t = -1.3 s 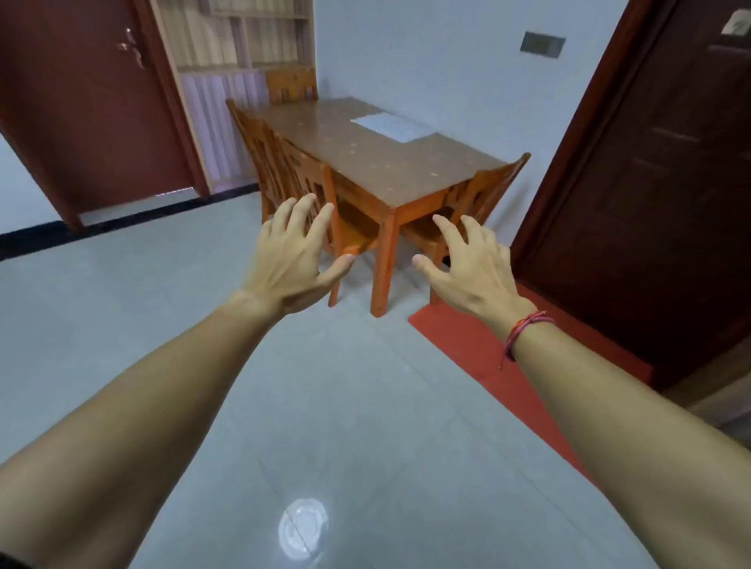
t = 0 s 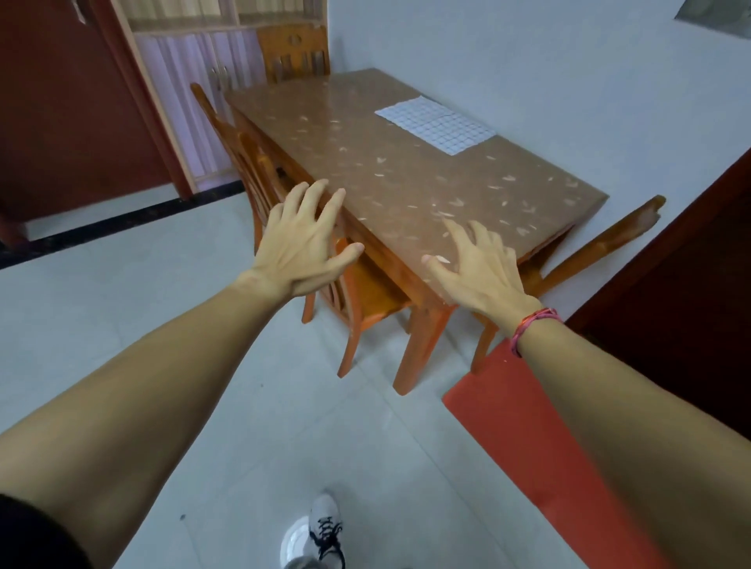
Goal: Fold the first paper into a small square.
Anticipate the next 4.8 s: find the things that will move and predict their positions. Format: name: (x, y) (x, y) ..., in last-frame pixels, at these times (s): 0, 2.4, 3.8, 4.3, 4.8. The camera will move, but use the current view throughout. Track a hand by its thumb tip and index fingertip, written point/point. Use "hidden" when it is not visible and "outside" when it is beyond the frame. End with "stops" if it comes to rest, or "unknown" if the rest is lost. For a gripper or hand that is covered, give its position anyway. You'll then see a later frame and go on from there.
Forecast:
left hand: (360, 240)/(336, 191) (417, 105)/(413, 96) (451, 143)/(442, 149) (443, 137)/(444, 143) (445, 134)/(445, 138)
right hand: (427, 254)/(446, 219) (443, 115)/(460, 108) (453, 150)/(465, 143) (454, 148)/(464, 140) (452, 142)/(460, 132)

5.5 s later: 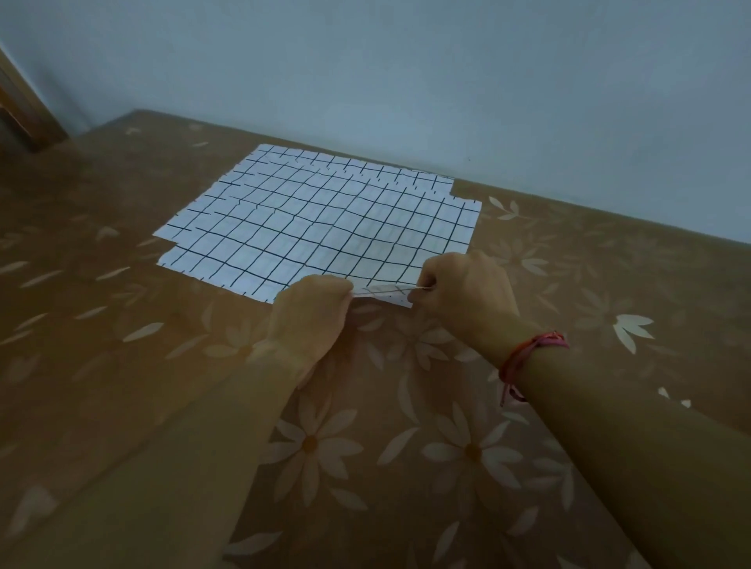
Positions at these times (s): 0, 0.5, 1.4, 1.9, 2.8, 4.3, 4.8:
white grid-patterned paper: (329, 233) (331, 239) (337, 253) (324, 238) (342, 285) hidden hidden
left hand: (341, 288)/(341, 304) (349, 296)/(338, 298) (330, 326)/(344, 313) (341, 293)/(327, 290) (295, 337)/(298, 337) unknown
right hand: (412, 286)/(423, 288) (412, 298)/(414, 309) (388, 346)/(415, 330) (392, 281)/(424, 282) (477, 372)/(479, 362) unknown

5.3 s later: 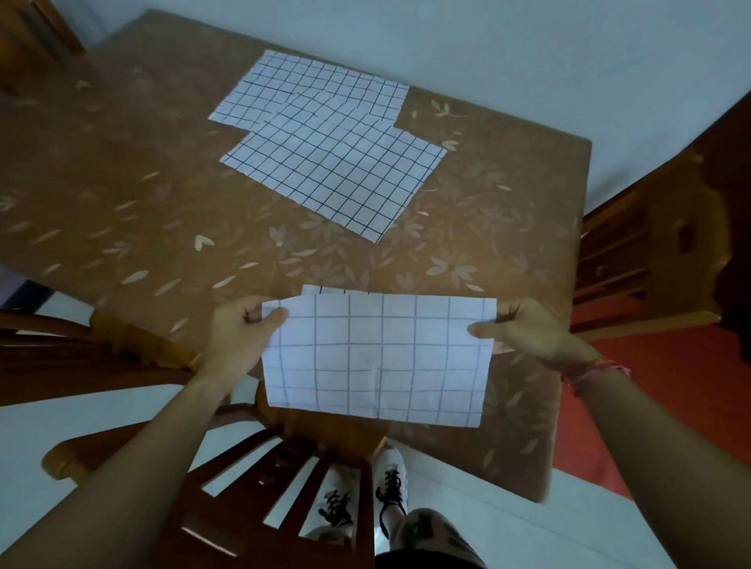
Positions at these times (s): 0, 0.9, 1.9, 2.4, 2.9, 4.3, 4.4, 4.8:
white grid-patterned paper: (378, 355) (383, 354) (380, 352) (385, 317) (385, 310) stops
left hand: (284, 310)/(254, 329) (310, 325)/(304, 317) (305, 325)/(302, 339) (312, 296)/(304, 299) (311, 288)/(298, 292) (342, 359)/(334, 327) stops
right hand: (468, 331)/(463, 323) (459, 323)/(466, 324) (455, 322)/(464, 331) unknown

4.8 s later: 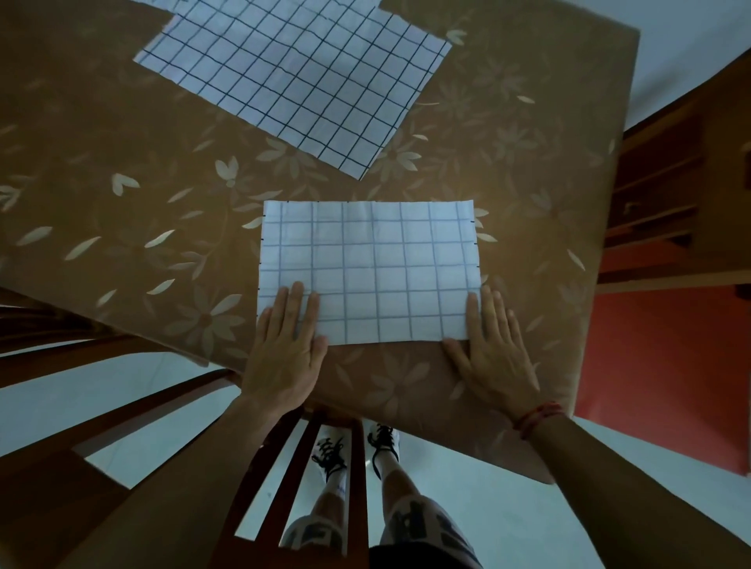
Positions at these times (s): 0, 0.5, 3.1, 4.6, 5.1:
white grid-patterned paper: (372, 270) (373, 270) (343, 315) (337, 302) (337, 302)
left hand: (321, 334)/(310, 293) (324, 333)/(312, 293) (265, 364)/(279, 363) (275, 312)/(270, 299) (289, 311)/(268, 276)
right hand: (448, 337)/(478, 295) (455, 348)/(465, 307) (423, 349)/(422, 347) (393, 292)/(405, 294) (396, 291)/(410, 294)

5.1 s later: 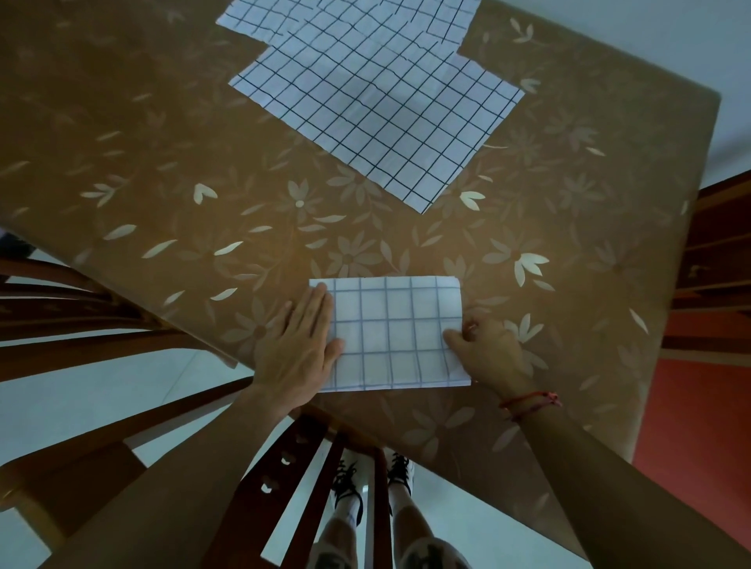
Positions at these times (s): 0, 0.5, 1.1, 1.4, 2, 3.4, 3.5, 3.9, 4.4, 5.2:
white grid-patterned paper: (388, 332) (385, 333) (386, 332) (386, 334) (386, 332) (392, 338) (391, 339) (398, 340) (412, 342) (428, 341)
left hand: (342, 335)/(324, 297) (333, 354)/(317, 310) (332, 355)/(318, 312) (332, 356)/(317, 310) (336, 357)/(320, 311) (321, 384)/(311, 386) (318, 381)/(311, 381) (319, 367)/(318, 360) (335, 347)/(325, 355) (343, 303)/(343, 301)
right hand: (448, 329)/(461, 333) (442, 322)/(463, 301) (327, 434)/(346, 372) (381, 427)/(407, 368) (427, 415)/(454, 371) (419, 301)/(431, 284) (421, 303)/(430, 288) (432, 310)/(443, 287) (457, 317)/(474, 324) (468, 337)/(478, 334)

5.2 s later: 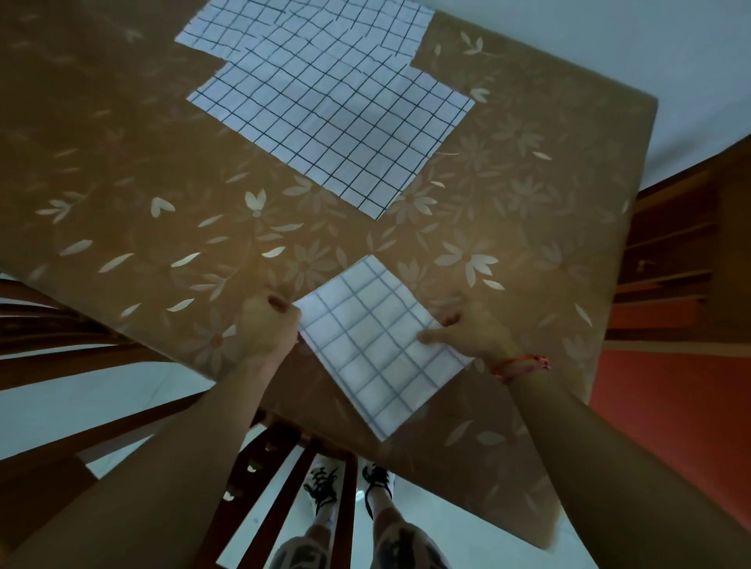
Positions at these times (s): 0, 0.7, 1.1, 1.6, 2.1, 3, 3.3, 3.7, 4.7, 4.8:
white grid-patterned paper: (380, 343) (390, 339) (389, 341) (384, 334) (387, 323) (384, 302) stops
left hand: (295, 310)/(296, 307) (350, 377)/(359, 350) (332, 369)/(359, 347) (337, 375)/(359, 346) (347, 366)/(356, 344) (330, 307)/(331, 318) (334, 306)/(331, 312) (338, 316)/(327, 301) (355, 315)/(350, 286) (350, 317)/(339, 286)
right hand: (418, 337)/(430, 334) (428, 359)/(433, 360) (467, 374)/(429, 355) (456, 348)/(448, 365) (443, 353)/(431, 356) (423, 295)/(425, 296) (421, 297)/(427, 296) (421, 298)/(422, 294) stops

